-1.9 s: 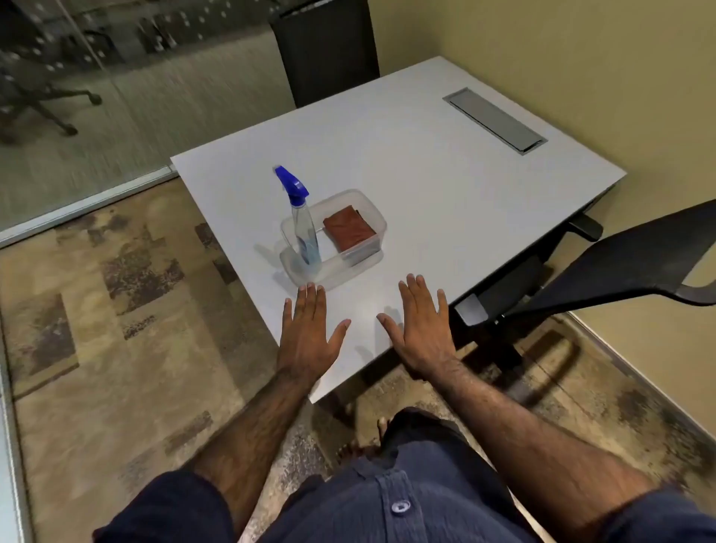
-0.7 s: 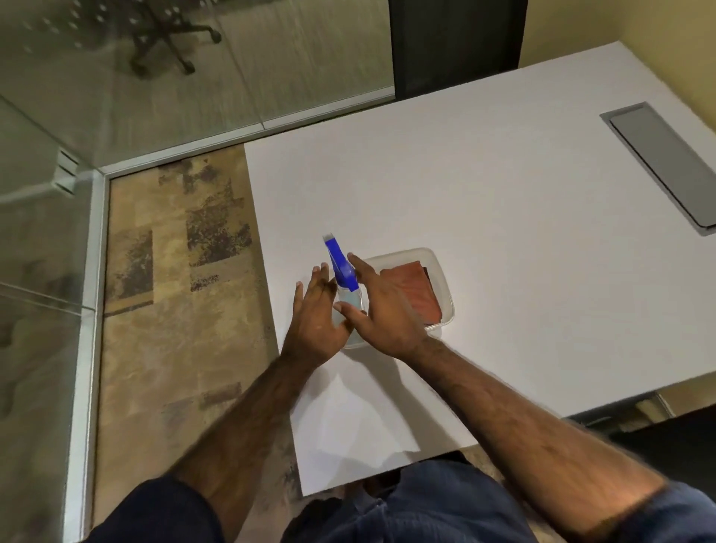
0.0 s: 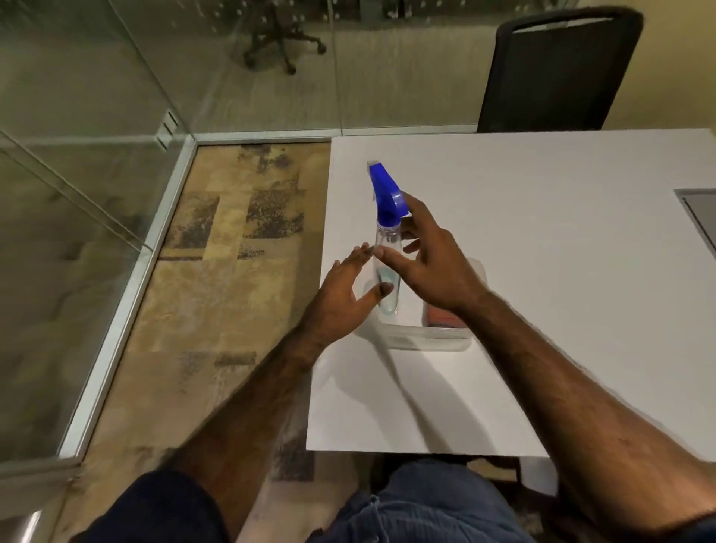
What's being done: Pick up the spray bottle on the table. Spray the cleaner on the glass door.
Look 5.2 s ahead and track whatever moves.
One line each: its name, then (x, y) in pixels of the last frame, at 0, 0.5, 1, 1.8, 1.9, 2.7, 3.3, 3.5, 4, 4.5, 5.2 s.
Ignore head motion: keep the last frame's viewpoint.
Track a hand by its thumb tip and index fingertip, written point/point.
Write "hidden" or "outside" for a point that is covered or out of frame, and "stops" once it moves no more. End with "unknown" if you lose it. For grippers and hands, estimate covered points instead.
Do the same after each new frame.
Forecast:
clear spray bottle with blue trigger head: (388, 246) (172, 351) outside outside outside hidden hidden hidden hidden hidden hidden
left hand: (387, 284)/(365, 243) (186, 438)/(151, 359) outside outside outside unknown
right hand: (369, 249)/(389, 192) (93, 395)/(86, 299) outside unknown

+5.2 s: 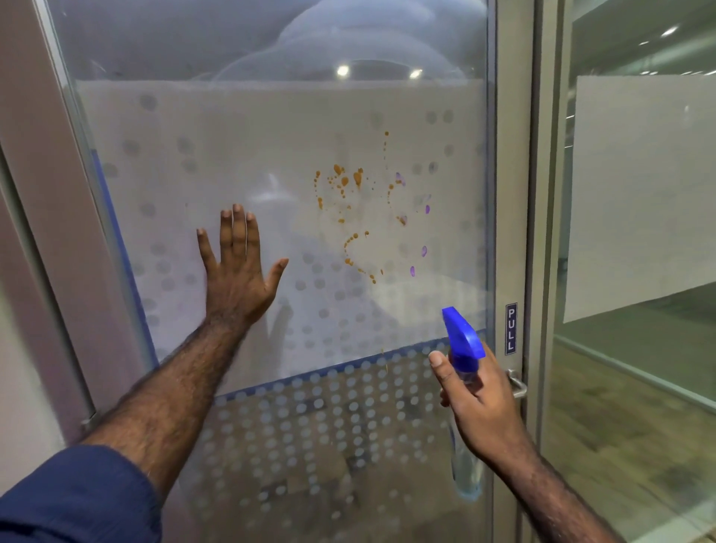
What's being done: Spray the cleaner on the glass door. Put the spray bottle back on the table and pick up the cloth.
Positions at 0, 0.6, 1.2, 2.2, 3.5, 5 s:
clear spray bottle with blue trigger head: (465, 403) (443, 472) (475, 492) outside hidden hidden
left hand: (280, 260)/(243, 216) (293, 315)/(259, 274) (310, 334)/(276, 294) outside unknown
right hand: (434, 358)/(440, 358) (402, 437)/(414, 436) (449, 447)/(453, 424) outside unknown

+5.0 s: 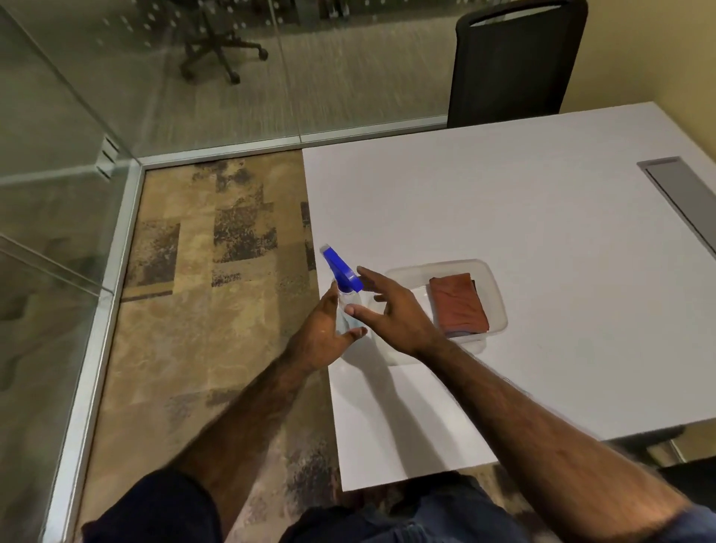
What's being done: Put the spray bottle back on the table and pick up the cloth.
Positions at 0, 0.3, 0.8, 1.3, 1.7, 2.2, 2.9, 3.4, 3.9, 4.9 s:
reddish-brown cloth with grey backing: (459, 305) (459, 305) (448, 299) (445, 311) (445, 316) (445, 318) (459, 315) (477, 308) (392, 366) outside
left hand: (367, 326)/(336, 281) (367, 343)/(326, 307) (425, 340)/(414, 305) (447, 314)/(436, 284) (451, 318)/(443, 289) (449, 319)/(442, 292) (451, 302)/(437, 267) (488, 313)/(466, 284) (376, 427)/(349, 407) unknown
right hand: (347, 307)/(359, 269) (374, 318)/(386, 278) (459, 306)/(458, 300) (457, 299)/(447, 277) (459, 307)/(451, 281) (458, 293)/(458, 286) (474, 285)/(460, 273) (513, 293)/(490, 276) (424, 378)/(424, 359) outside

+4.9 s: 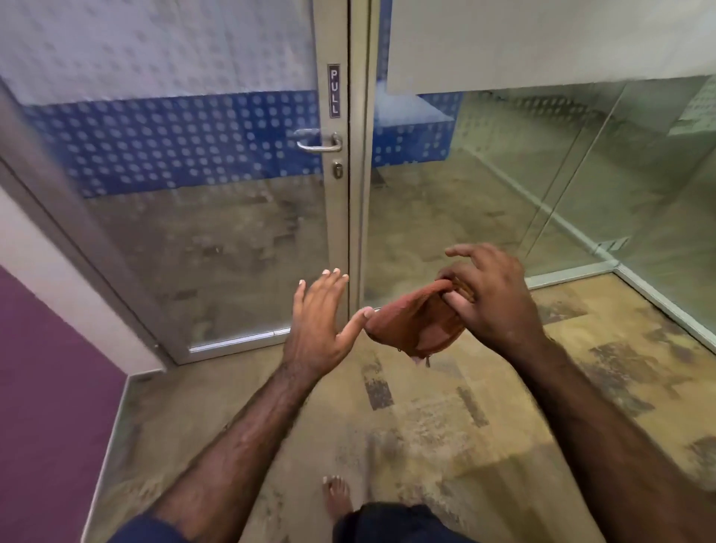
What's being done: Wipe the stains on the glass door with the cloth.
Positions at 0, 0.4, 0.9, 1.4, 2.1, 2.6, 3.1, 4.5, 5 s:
reddish-brown cloth with grey backing: (417, 320) (332, 248) (268, 199) (197, 169) (202, 73) outside outside outside outside
left hand: (365, 311)/(343, 277) (313, 242)/(296, 218) (257, 178)/(264, 171) (182, 152)/(192, 143) outside outside outside outside outside
right hand: (448, 296)/(446, 282) (348, 223)/(346, 218) (272, 175)/(268, 154) (220, 166)/(213, 154) (218, 62)/(215, 40) outside outside outside outside

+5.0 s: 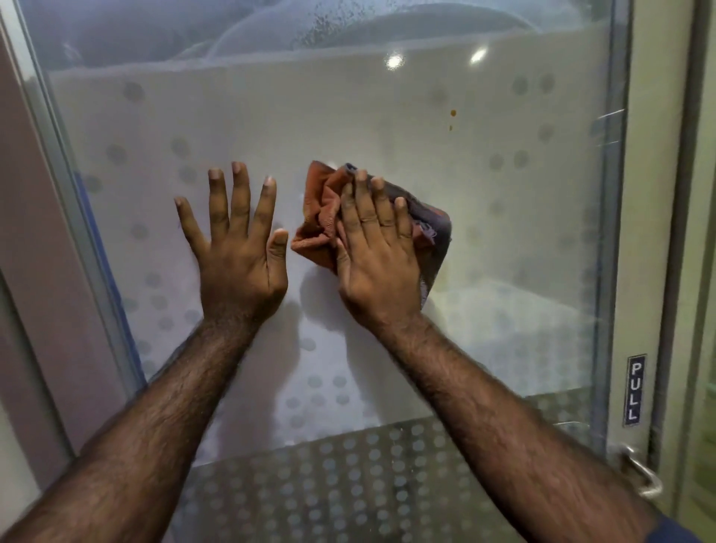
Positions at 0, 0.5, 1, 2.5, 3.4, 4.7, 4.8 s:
reddish-brown cloth with grey backing: (369, 224) (545, 150) (377, 200) (554, 139) (528, 262) (518, 347) (495, 354)
left hand: (273, 226)/(258, 177) (258, 204)/(243, 164) (226, 173)/(206, 128) (229, 171)/(174, 118) (266, 259)/(233, 211) (296, 323)/(273, 280) (312, 342)/(293, 300)
right hand: (345, 234)/(357, 187) (523, 137)/(568, 104) (353, 215)/(357, 164) (534, 131)/(575, 100) (512, 284)/(548, 232) (494, 358)/(535, 332) (476, 364)/(513, 334)

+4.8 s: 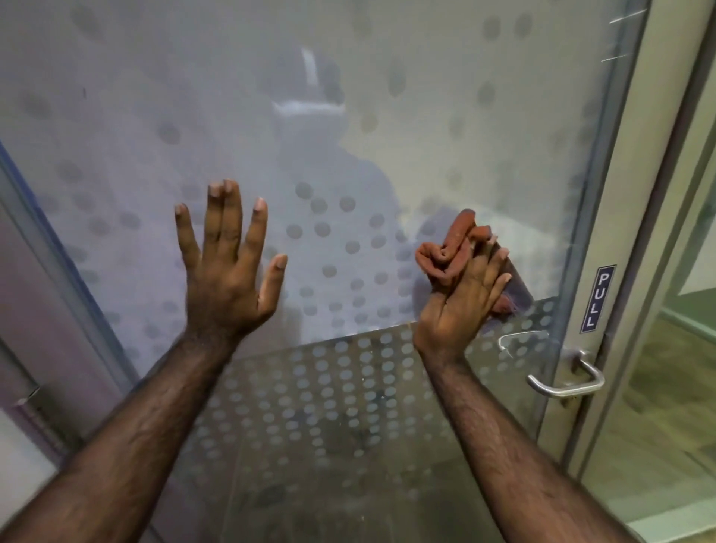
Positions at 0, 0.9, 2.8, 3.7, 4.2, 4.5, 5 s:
reddish-brown cloth with grey backing: (468, 263) (529, 297) (411, 375) (368, 127) (140, 107) (137, 172) (519, 7)
left hand: (273, 249)/(247, 199) (261, 272)/(237, 225) (267, 333)/(252, 290) (197, 290)/(155, 248) (172, 276)/(120, 233) (179, 276)/(120, 234) (180, 277)/(120, 234)
right hand: (448, 273)/(489, 241) (506, 307)/(551, 294) (384, 377)/(425, 363) (357, 154)/(395, 81) (115, 154)/(94, 74) (145, 188)/(94, 132) (483, 15)/outside

